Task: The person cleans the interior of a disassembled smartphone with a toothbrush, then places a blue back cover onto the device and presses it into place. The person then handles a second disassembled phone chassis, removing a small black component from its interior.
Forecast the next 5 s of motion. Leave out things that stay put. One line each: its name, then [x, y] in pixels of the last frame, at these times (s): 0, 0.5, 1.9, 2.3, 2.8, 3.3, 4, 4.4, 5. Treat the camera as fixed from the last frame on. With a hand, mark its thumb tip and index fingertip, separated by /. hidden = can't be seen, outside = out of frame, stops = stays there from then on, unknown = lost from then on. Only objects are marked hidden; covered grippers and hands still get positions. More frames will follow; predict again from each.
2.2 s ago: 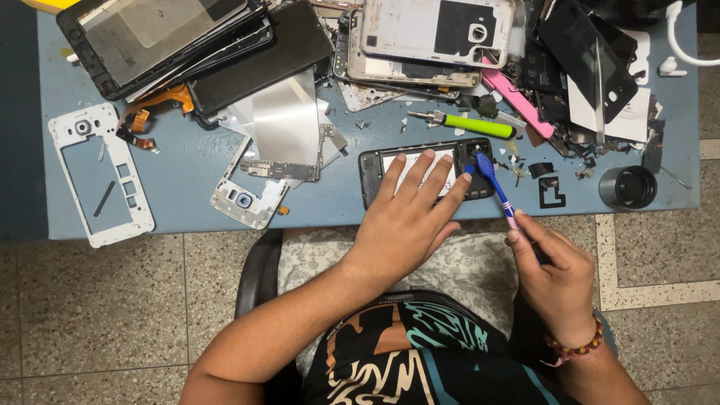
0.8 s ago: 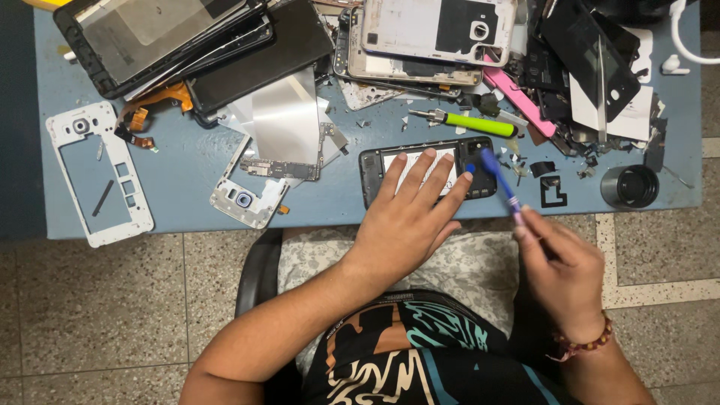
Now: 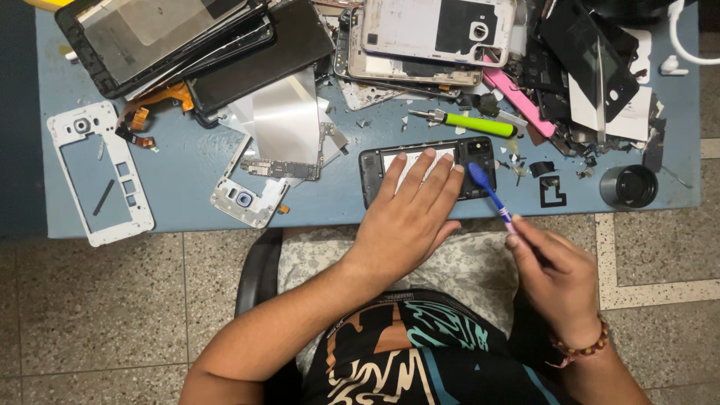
blue and pink toothbrush: [505, 216] [500, 224] [517, 211] [518, 213] [505, 238] [512, 236] [519, 236] [506, 234] [494, 237]
left hand: [458, 229]/[456, 168] [459, 228]/[460, 166] [459, 228]/[467, 178] [460, 229]/[468, 177] [459, 228]/[462, 172] [459, 228]/[464, 172] [457, 228]/[458, 164] [458, 228]/[464, 165] [398, 233]/[383, 182]
right hand: [511, 241]/[515, 217] [511, 245]/[513, 221] [521, 236]/[530, 212] [522, 239]/[529, 214] [512, 261]/[515, 240] [520, 261]/[522, 237] [529, 258]/[529, 236] [517, 254]/[516, 233] [514, 260]/[504, 237]

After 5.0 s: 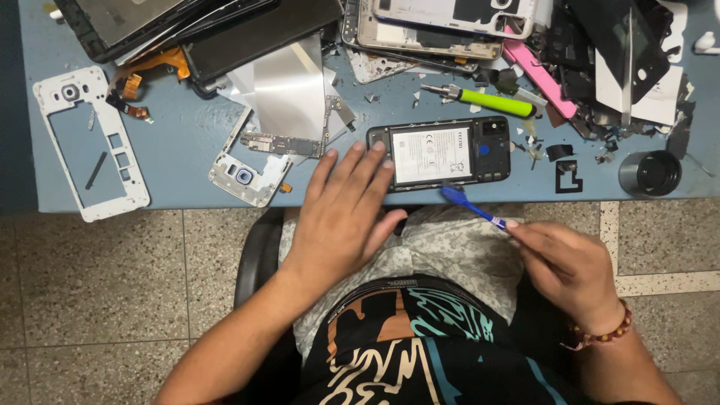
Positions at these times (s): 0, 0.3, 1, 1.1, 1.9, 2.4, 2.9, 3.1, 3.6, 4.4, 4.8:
blue and pink toothbrush: [499, 223] [455, 215] [463, 206] [458, 205] [465, 204] [490, 203] [503, 199] [477, 198] [448, 174] [484, 159] [463, 185]
left hand: [402, 216]/[388, 163] [402, 211]/[388, 164] [402, 208]/[388, 164] [403, 206]/[387, 163] [399, 201]/[390, 164] [396, 198]/[389, 164] [397, 197]/[386, 167] [398, 198]/[387, 180] [403, 195]/[391, 183] [406, 197]/[391, 187] [402, 198]/[389, 181]
right hand: [519, 246]/[511, 223] [485, 238]/[468, 217] [494, 227]/[477, 208] [491, 228]/[473, 207] [494, 226]/[480, 206] [514, 227]/[502, 207] [518, 223]/[512, 198] [493, 220]/[486, 198] [471, 194]/[457, 180] [498, 182]/[496, 158] [491, 207]/[479, 179]

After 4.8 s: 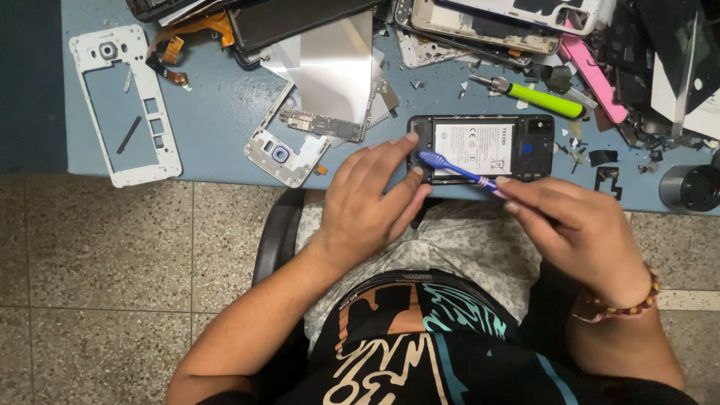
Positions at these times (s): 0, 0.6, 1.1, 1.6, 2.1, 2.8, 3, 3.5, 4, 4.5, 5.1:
blue and pink toothbrush: [487, 183] [562, 125] [484, 155] [513, 165] [534, 186] [649, 137] [648, 96] [643, 68] [639, 79] stops
left hand: [426, 191]/[415, 173] [426, 191]/[417, 169] [424, 190]/[417, 169] [425, 192]/[435, 158] [424, 193]/[431, 158] [418, 191]/[426, 157] [416, 192]/[425, 158] [415, 192]/[422, 158] [413, 191]/[421, 159] [415, 191]/[422, 157] [416, 193]/[420, 153]
right hand: [514, 208]/[505, 179] [563, 152]/[574, 125] [501, 179]/[496, 154] [525, 182]/[525, 158] [548, 201]/[557, 181] [638, 163]/[649, 149] [645, 143]/[653, 131] [637, 116]/[645, 99] [654, 125]/[669, 108] [651, 134]/[667, 121] [609, 148]/[612, 145]

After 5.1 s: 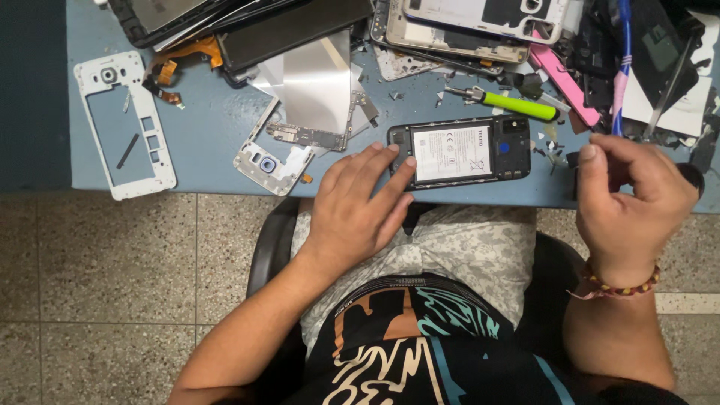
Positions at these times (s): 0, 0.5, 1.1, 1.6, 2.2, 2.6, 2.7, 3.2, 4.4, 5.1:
blue phone back cover with white inside: [484, 11] [484, 11] [484, 11] [484, 11] [488, 4] [511, 15] [510, 27] [464, 102] [455, 112] [460, 117]
left hand: [407, 200]/[409, 161] [356, 199]/[356, 174] [399, 250]/[381, 239] [411, 255]/[393, 253] [412, 255]/[394, 254] [397, 226]/[388, 215] [391, 209]/[376, 170] [393, 139]/[386, 98] [389, 142]/[391, 108] [393, 144]/[391, 105]
right hand: [594, 150]/[597, 147] [588, 153]/[593, 149] [556, 165]/[559, 162] [586, 46]/[600, 29] [567, 17]/[581, 19] [596, 28]/[614, 11] [592, 43]/[614, 22] [543, 105]/[560, 88] [457, 164]/[454, 141] [457, 165]/[465, 154]

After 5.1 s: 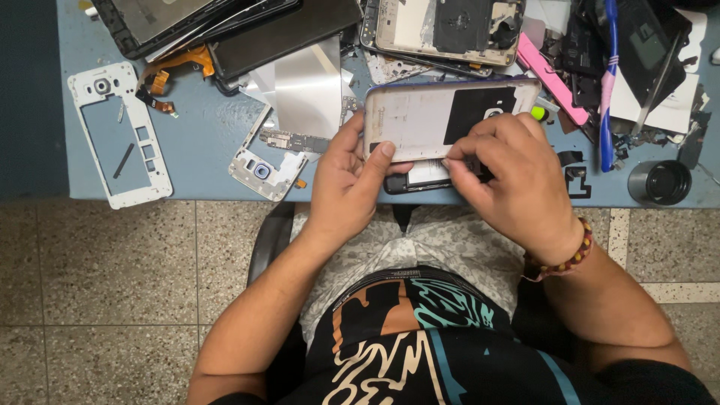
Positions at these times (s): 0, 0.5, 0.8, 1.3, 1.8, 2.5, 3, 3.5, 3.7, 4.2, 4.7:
blue phone back cover with white inside: [450, 120] [448, 117] [448, 117] [448, 116] [451, 121] [450, 115] [436, 97] [449, 99] [464, 103] [469, 109] [473, 112]
left hand: [387, 145]/[385, 106] [387, 144]/[385, 105] [388, 144]/[386, 106] [388, 145]/[387, 106] [389, 146]/[384, 103] [385, 143]/[385, 109] [380, 140]/[372, 107] [387, 134]/[382, 111] [397, 130]/[392, 107] [390, 122]/[397, 95] [387, 131]/[402, 97]
right hand: [451, 165]/[458, 154] [459, 164]/[466, 152] [457, 163]/[461, 150] [460, 163]/[466, 151] [460, 165]/[460, 153] [499, 140]/[516, 123] [528, 126]/[553, 95] [526, 117]/[541, 83] [534, 110]/[566, 65] [540, 97]/[554, 75] [542, 105]/[553, 96]

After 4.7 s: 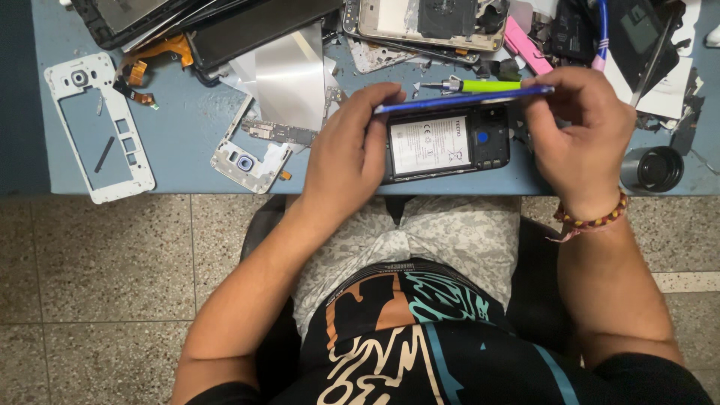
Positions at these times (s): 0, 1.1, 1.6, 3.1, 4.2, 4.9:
black smartphone with white battery: [441, 143] [441, 143] [441, 143] [441, 143] [441, 143] [436, 167]
blue phone back cover with white inside: [464, 101] [441, 142] [439, 142] [440, 144] [437, 143] [436, 160]
left hand: [376, 122]/[391, 86] [396, 192]/[400, 158] [403, 206]/[399, 143] [382, 187]/[427, 158] [388, 181]/[408, 133] [413, 192]/[414, 161]
right hand: [534, 93]/[545, 84] [502, 175]/[511, 150] [483, 186]/[505, 144] [432, 205]/[428, 156] [417, 203]/[437, 124] [451, 188]/[457, 161]

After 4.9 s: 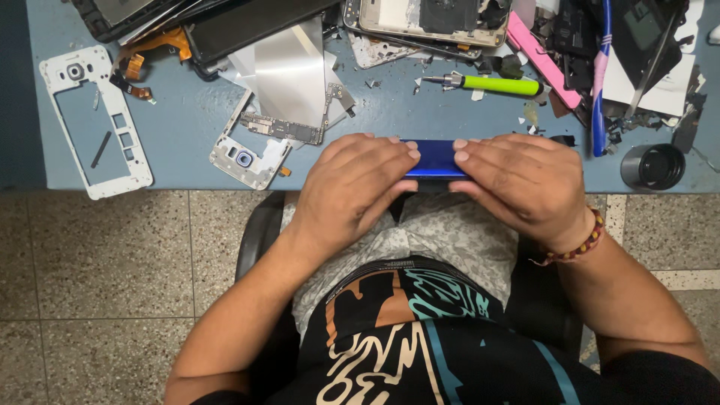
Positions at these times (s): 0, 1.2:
black smartphone with white battery: [436, 164] [466, 155]
blue phone back cover with white inside: [436, 158] [466, 148]
left hand: [413, 189]/[415, 158] [414, 173]/[412, 153]
right hand: [451, 186]/[458, 158] [524, 158]/[526, 134]

